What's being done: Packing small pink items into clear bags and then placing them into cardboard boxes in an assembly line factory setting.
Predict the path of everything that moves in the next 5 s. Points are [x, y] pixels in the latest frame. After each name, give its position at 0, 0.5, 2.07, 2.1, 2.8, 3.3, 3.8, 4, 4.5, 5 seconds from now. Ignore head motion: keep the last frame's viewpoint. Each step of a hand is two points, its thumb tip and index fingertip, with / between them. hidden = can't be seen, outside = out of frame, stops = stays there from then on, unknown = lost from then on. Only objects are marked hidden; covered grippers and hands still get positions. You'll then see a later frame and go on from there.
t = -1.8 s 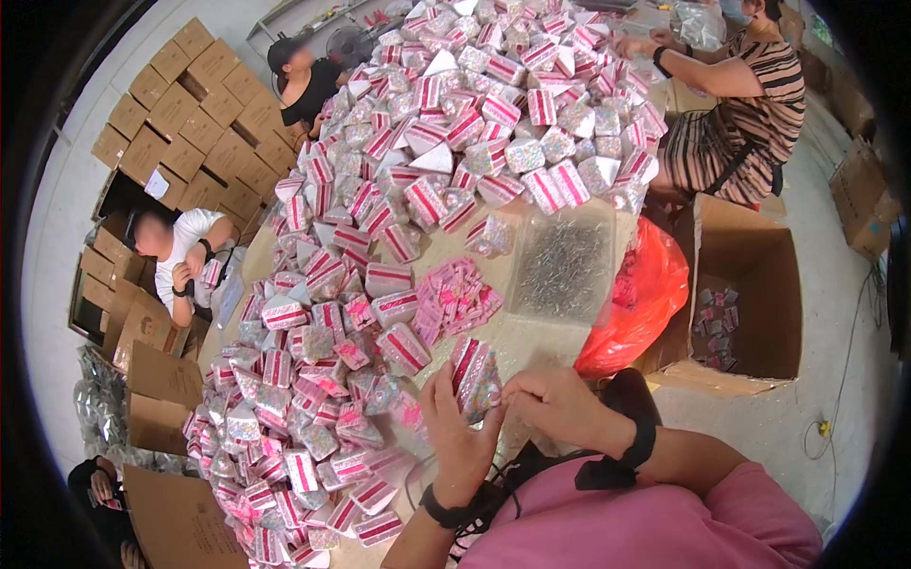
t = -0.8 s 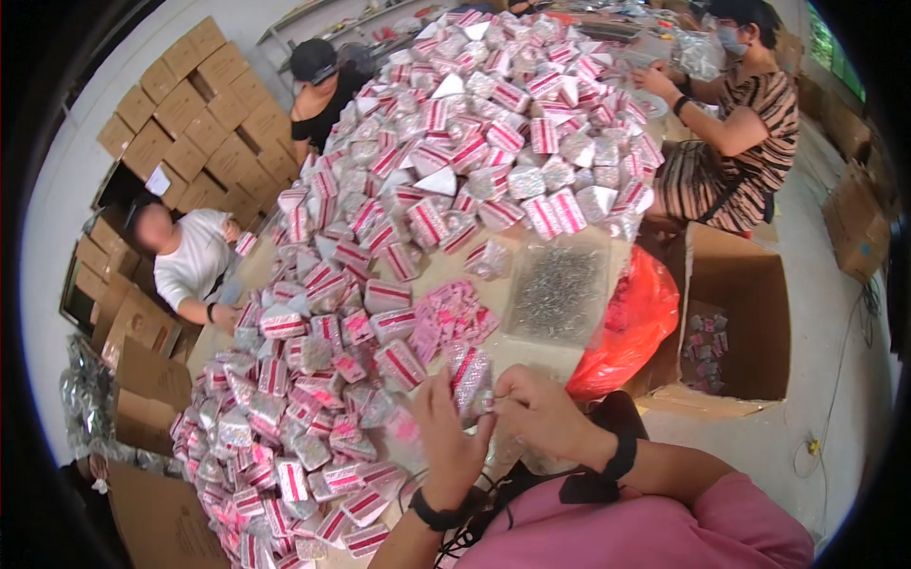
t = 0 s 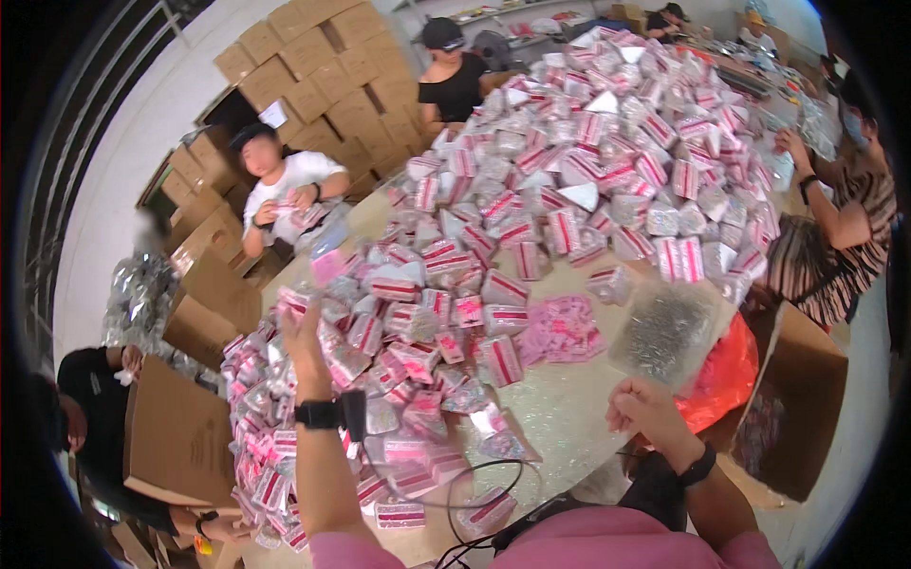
pink paper tag: hidden hidden hidden hidden [570, 369] [583, 379] [573, 387] [581, 383] [598, 413] [617, 446]
left hand: [313, 308]/[293, 306] [498, 399]/[501, 384] [530, 320]/[527, 325] [529, 319]/[528, 325] [545, 379]/[556, 365] [556, 398]/[567, 374] [561, 402]/[574, 377] [559, 404]/[572, 380] [572, 392]/[567, 392] [579, 423]/[590, 386]
right hand: [617, 399]/[613, 404] [669, 358]/[668, 350] [671, 309]/[669, 306] [671, 309]/[670, 308] [627, 337]/[622, 337] [598, 370]/[598, 365] [580, 383]/[578, 385] [586, 375]/[584, 377] [597, 372]/[586, 374] [574, 408]/[574, 420]

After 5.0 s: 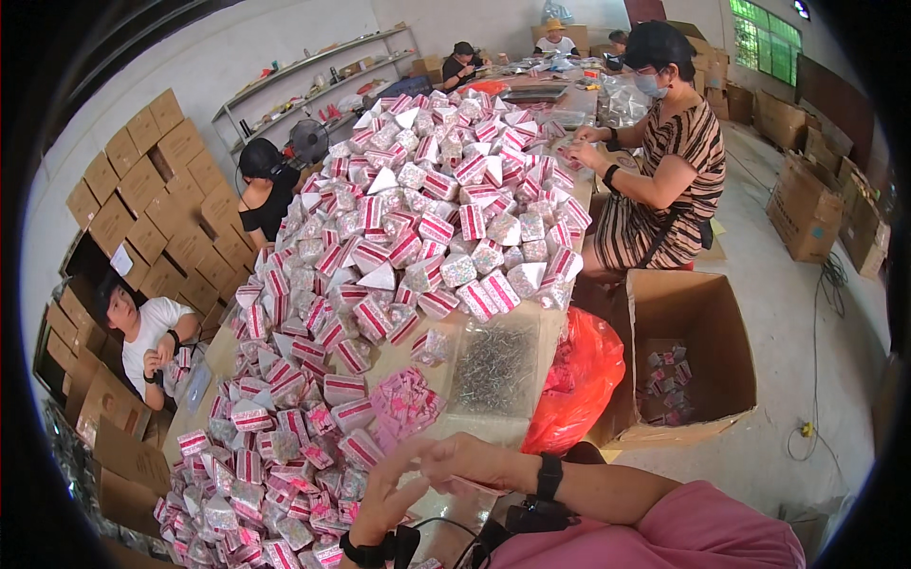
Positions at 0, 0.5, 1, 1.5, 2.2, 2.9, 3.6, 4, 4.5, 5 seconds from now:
pink paper tag: [481, 485] [479, 506] hidden hidden [513, 464] [472, 525] [430, 540] [429, 546] [429, 550] [421, 561]
glittery cake slice ornament: [431, 347] [431, 347] [431, 347] [431, 347] [408, 344] [429, 482] [399, 495] stops
left hand: [429, 481]/[430, 447] [425, 486]/[419, 485] [437, 474]/[439, 485] [433, 409]/[428, 407] [421, 366]/[407, 342] [405, 464]/[398, 466] unknown
right hand: [422, 470]/[431, 479] [435, 485]/[437, 488] [443, 485]/[447, 475] [477, 466]/[476, 463] [498, 458]/[497, 464] [452, 487]/[452, 492] [405, 498]/[408, 504] [404, 504]/[407, 509] [405, 505]/[407, 510] [399, 523]/[399, 529]

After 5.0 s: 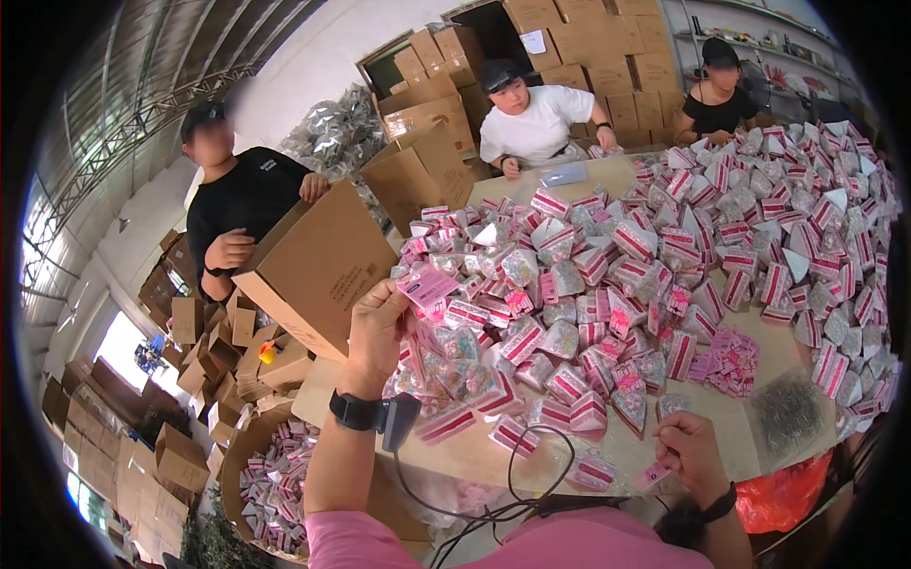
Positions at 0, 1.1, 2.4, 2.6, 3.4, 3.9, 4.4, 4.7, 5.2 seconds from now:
pink paper tag: [655, 472] [627, 435] [773, 353] stops
bunch of tagged cake ornaments: [444, 370] [539, 430] [557, 377] [564, 372] [567, 407] [557, 415] [571, 395] [616, 384] [735, 451]
left hand: [404, 286]/[411, 294] [529, 368]/[524, 399] [491, 372]/[507, 367] [495, 373]/[507, 373] [506, 360]/[502, 384] [497, 353]/[492, 374] [450, 304]/[456, 318] [510, 262]/[515, 281] [712, 366]/[714, 384]
right hand: [666, 430]/[660, 433] [625, 382]/[620, 380] [783, 359]/[783, 358] [778, 356]/[779, 359] [779, 411]/[779, 408] [781, 406]/[784, 405] [791, 389]/[797, 395] [802, 395]/[808, 402] [815, 412]/[814, 407]

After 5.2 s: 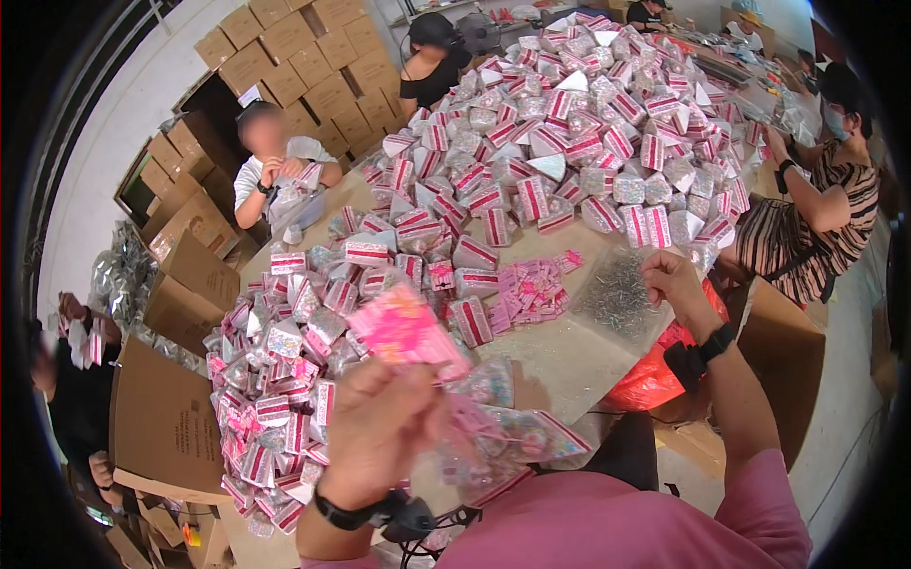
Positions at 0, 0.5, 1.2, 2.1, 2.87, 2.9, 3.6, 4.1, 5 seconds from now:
glittery cake slice ornament: [491, 381] [491, 381] [491, 381] [491, 381] [492, 380] [492, 380] [493, 379] [507, 389] [431, 356]
bunch of tagged cake ornaments: [491, 438] [560, 429] [554, 430] [546, 430] [540, 436] stops
left hand: [413, 366]/[435, 377] [520, 365]/[526, 382] [520, 382]/[513, 392] [518, 401]/[510, 377] [483, 383]/[483, 369] [478, 383]/[477, 374] [492, 377]/[483, 360] [507, 415]/[500, 384] [384, 360]/[430, 342]
right hand: [647, 275]/[642, 272] [617, 329]/[613, 331] [573, 344]/[574, 342] [550, 330]/[548, 333] [497, 371]/[495, 369] [495, 372]/[492, 370] [510, 361]/[506, 350] [515, 353]/[510, 349] [485, 370]/[476, 366]

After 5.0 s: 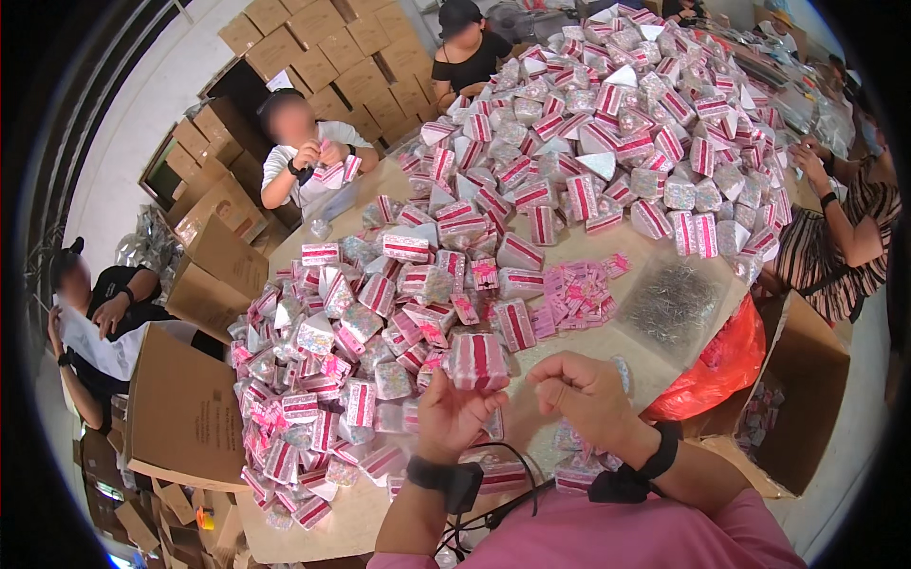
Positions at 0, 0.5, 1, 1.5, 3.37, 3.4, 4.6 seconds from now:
glittery cake slice ornament: [478, 363] [480, 365] [476, 372] [478, 375] [492, 379] [493, 381] [551, 271]
bunch of tagged cake ornaments: [587, 448] [587, 448] [587, 448] [587, 448] [587, 448] [587, 448] [605, 449]
left hand: [429, 366]/[479, 348] [478, 397]/[457, 359] [486, 404]/[438, 365] [490, 406]/[435, 369] [508, 407]/[456, 367] [509, 406]/[459, 366] [626, 423]/[629, 420]
right hand: [542, 386]/[532, 381] [522, 405]/[514, 392] [513, 402]/[506, 391] [516, 406]/[508, 395] [528, 394]/[529, 382] [530, 395]/[531, 382] [603, 248]/[606, 262]

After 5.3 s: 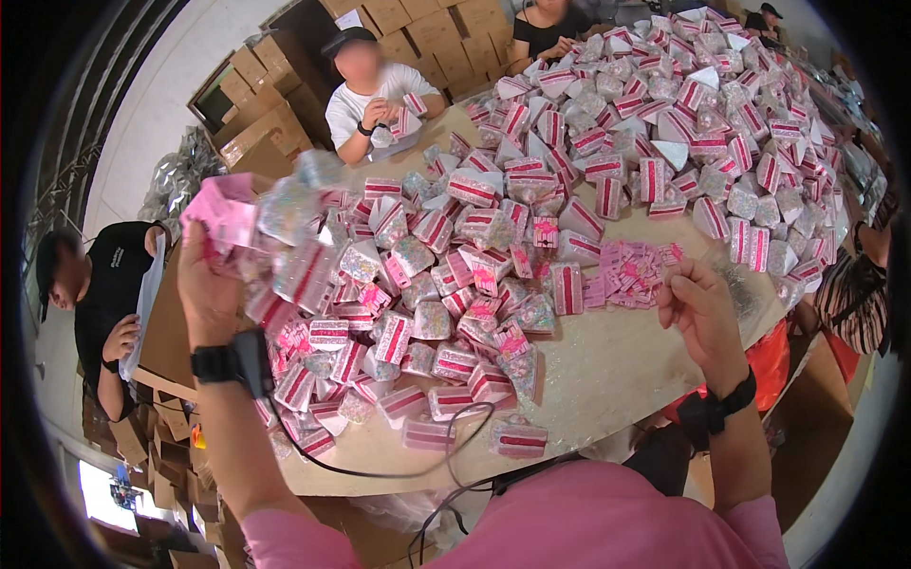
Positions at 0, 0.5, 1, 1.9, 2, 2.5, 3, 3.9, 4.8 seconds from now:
bunch of tagged cake ornaments: [270, 263] [279, 312] [276, 320] stops
left hand: [195, 225]/[208, 210] [257, 317]/[259, 323] [475, 475]/[496, 442] [485, 442]/[512, 416] [475, 469]/[509, 446] [417, 554]/[424, 546] [584, 445]/[599, 432] [619, 401]/[625, 393] [624, 408]/[631, 398]
right hand: [677, 276]/[671, 280] [697, 319]/[693, 322] [665, 337]/[661, 340] [663, 355]/[660, 359] [662, 354]/[659, 357] [665, 356]/[662, 362] [709, 344]/[705, 347] [690, 271]/[689, 274] [687, 240]/[688, 241]

